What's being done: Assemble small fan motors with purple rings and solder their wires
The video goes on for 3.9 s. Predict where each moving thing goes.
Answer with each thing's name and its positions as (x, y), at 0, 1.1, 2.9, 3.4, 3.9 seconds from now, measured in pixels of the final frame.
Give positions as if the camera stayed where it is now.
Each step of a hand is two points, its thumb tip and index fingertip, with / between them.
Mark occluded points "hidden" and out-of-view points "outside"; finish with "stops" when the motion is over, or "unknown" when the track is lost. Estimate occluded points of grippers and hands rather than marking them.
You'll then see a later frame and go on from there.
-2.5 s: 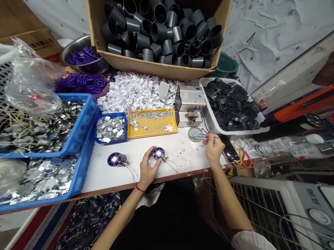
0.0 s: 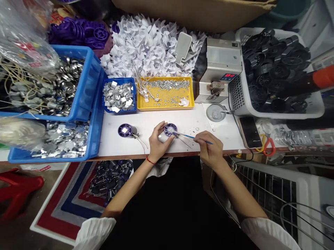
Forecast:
blue-handled brush: (194, 138) (215, 121) (198, 197) (202, 144) (180, 116)
fan motor with purple ring: (125, 131) (143, 124) (149, 127) (149, 127) (149, 125)
left hand: (175, 136)/(164, 122) (156, 128)/(144, 111) (202, 195)/(203, 185) (187, 152)/(179, 139) (163, 128)/(147, 111)
right hand: (199, 140)/(192, 142) (233, 129)/(221, 127) (189, 207)/(192, 191) (194, 166)/(196, 152) (181, 126)/(180, 118)

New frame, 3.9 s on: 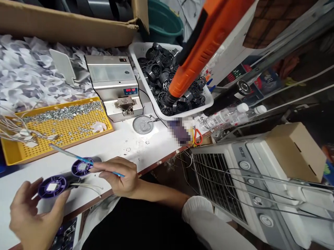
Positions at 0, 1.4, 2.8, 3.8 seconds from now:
blue-handled brush: (88, 162) (96, 191) (79, 202) (89, 209)
fan motor with purple ring: (53, 187) (76, 191) (77, 190) (78, 190)
left hand: (72, 185)/(30, 177) (75, 200)/(49, 191) (77, 201)/(52, 192) (78, 200)/(53, 190)
right hand: (93, 175)/(88, 165) (91, 195)/(87, 196) (69, 211)/(67, 217) (85, 225)/(73, 228)

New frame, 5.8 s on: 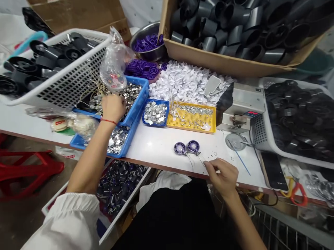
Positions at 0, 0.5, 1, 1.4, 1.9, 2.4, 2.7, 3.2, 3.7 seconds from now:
small round metal cap: hidden (178, 156) (179, 148) (179, 147) (178, 148) (177, 149) hidden hidden hidden
small round metal cap: hidden hidden hidden hidden hidden hidden (188, 156) (194, 143) (194, 144)
left hand: (128, 99)/(124, 102) (177, 155)/(175, 144) (180, 154)/(177, 141) (180, 154)/(179, 146) (171, 148)/(171, 143) (139, 113)/(143, 113) (191, 155)/(188, 144) (193, 149)/(193, 136) (193, 149)/(194, 140)
right hand: (203, 161)/(205, 169) (180, 157)/(179, 152) (178, 148)/(180, 147) (180, 147)/(181, 147) (176, 142)/(178, 142) (178, 146)/(184, 140) (187, 160)/(185, 151) (192, 145)/(194, 141) (191, 144)/(193, 143)

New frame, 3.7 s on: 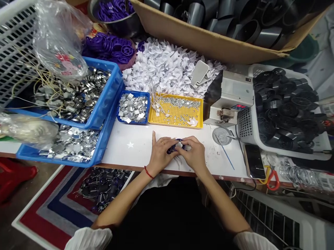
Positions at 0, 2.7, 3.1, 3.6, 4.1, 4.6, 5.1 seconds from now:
clear plastic bag: (60, 43) (60, 43) (60, 43) (60, 43) (60, 43) (60, 43) (85, 69)
round black motor housing: hidden hidden (88, 76) (166, 152) stops
round black motor housing: hidden hidden (98, 70) (179, 150) stops
left hand: (179, 150)/(179, 142) outside (97, 85)/(87, 81) (172, 162)/(168, 154) (52, 88)/(53, 90) outside (96, 92)/(77, 73)
right hand: (177, 146)/(179, 145) (174, 163)/(179, 171) (176, 162)/(177, 152) (172, 155)/(180, 140) (180, 171)/(181, 163) (153, 169)/(150, 159) (129, 161)/(128, 153)

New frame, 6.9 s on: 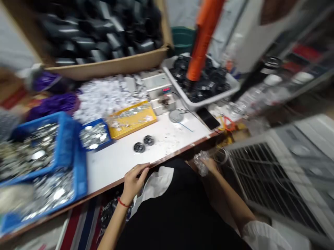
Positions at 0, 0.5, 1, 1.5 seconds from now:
small metal component with wires: hidden hidden outside (123, 169)
left hand: (147, 169)/(151, 164) (8, 186)/(12, 191) outside/(7, 173) (111, 168)/(120, 170)

